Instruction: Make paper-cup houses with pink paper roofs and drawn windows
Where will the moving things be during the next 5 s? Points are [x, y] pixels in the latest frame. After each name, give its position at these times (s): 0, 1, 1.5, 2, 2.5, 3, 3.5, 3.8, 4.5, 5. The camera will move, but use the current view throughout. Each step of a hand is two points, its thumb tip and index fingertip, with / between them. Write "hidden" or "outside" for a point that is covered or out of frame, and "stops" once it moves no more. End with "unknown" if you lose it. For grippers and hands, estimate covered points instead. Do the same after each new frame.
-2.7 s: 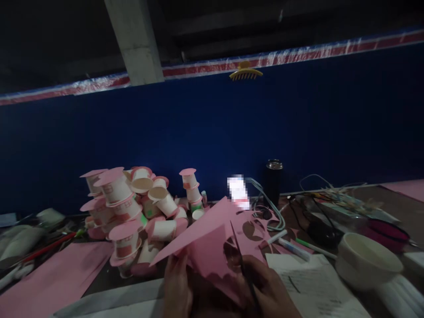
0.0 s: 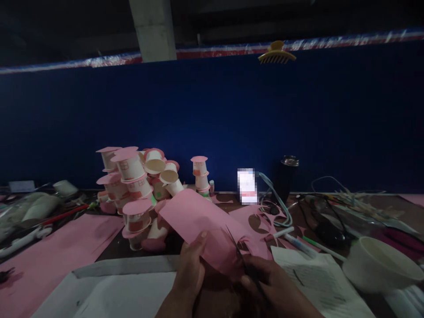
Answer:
dark scissors: [244, 261] [243, 269] [244, 266] [243, 267] [239, 271] [239, 272] [241, 277] [242, 278] [244, 278] [245, 260]
pink paper sheet with cut-outs: [205, 230] [213, 235] [217, 237] [217, 240] [214, 244] [216, 246] [215, 243] [221, 246] [223, 249] [225, 243]
left hand: [205, 230]/[202, 220] [204, 231]/[201, 217] [207, 232]/[204, 216] [208, 234]/[208, 221] [204, 232]/[207, 223] [204, 232]/[207, 220] [207, 235]/[209, 227] [212, 241]/[217, 231] [211, 244]/[217, 231] [216, 235]/[218, 229]
right hand: [239, 278]/[233, 276] [241, 284]/[237, 286] [242, 283]/[245, 290] [243, 284]/[246, 294] [242, 292]/[239, 300] [240, 295]/[234, 296] [241, 297]/[244, 293] [244, 300]/[246, 293] [244, 297]/[245, 300] [240, 274]/[238, 269]

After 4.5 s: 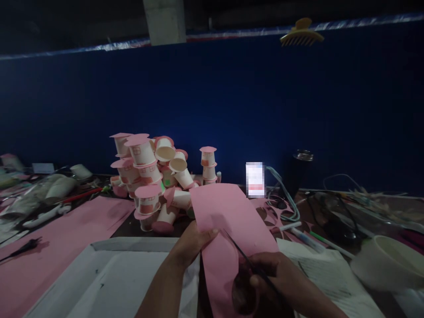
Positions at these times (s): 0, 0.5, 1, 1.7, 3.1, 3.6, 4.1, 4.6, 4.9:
dark scissors: [250, 263] [251, 248] [252, 249] [252, 251] stops
pink paper sheet with cut-outs: [231, 235] [232, 230] [241, 222] [246, 218] [243, 222] [242, 224] [244, 228] [244, 229] [247, 230]
left hand: [220, 230]/[224, 219] [225, 222]/[225, 217] [232, 238]/[232, 237] [229, 238]/[231, 234] [226, 236]/[225, 236] [223, 232]/[222, 222] [229, 240]/[229, 223] [226, 239]/[225, 224] [222, 234]/[220, 219]
right hand: [249, 280]/[250, 283] [247, 260]/[244, 255] [248, 263]/[245, 257] [250, 265]/[248, 265] [250, 262]/[247, 259] [247, 263]/[246, 262] stops

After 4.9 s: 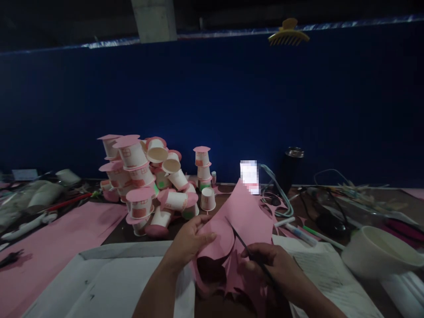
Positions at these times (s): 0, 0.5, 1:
dark scissors: [248, 251] [256, 235] [247, 239]
pink paper sheet with cut-outs: [242, 228] [245, 223] [249, 215]
left hand: [218, 233]/[216, 218] [226, 234]/[225, 257] [229, 225]/[241, 234]
right hand: [244, 263]/[242, 260] [250, 239]/[248, 238] [243, 249]/[240, 245]

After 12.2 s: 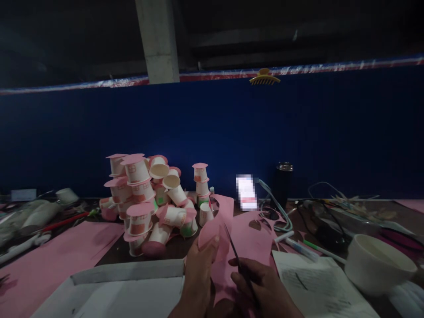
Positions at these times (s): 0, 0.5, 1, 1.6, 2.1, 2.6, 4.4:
pink paper sheet with cut-outs: [227, 247] [226, 247] [229, 249] [230, 249] [234, 252] [240, 254] [241, 253]

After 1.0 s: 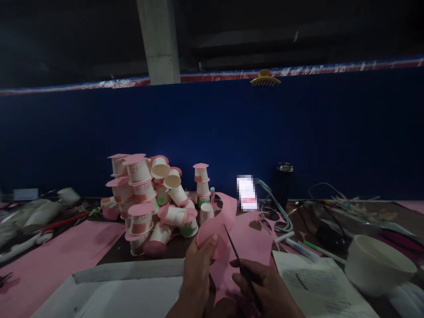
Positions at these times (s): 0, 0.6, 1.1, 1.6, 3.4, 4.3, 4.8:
pink paper sheet with cut-outs: [229, 249] [230, 249] [235, 252] [240, 254] stops

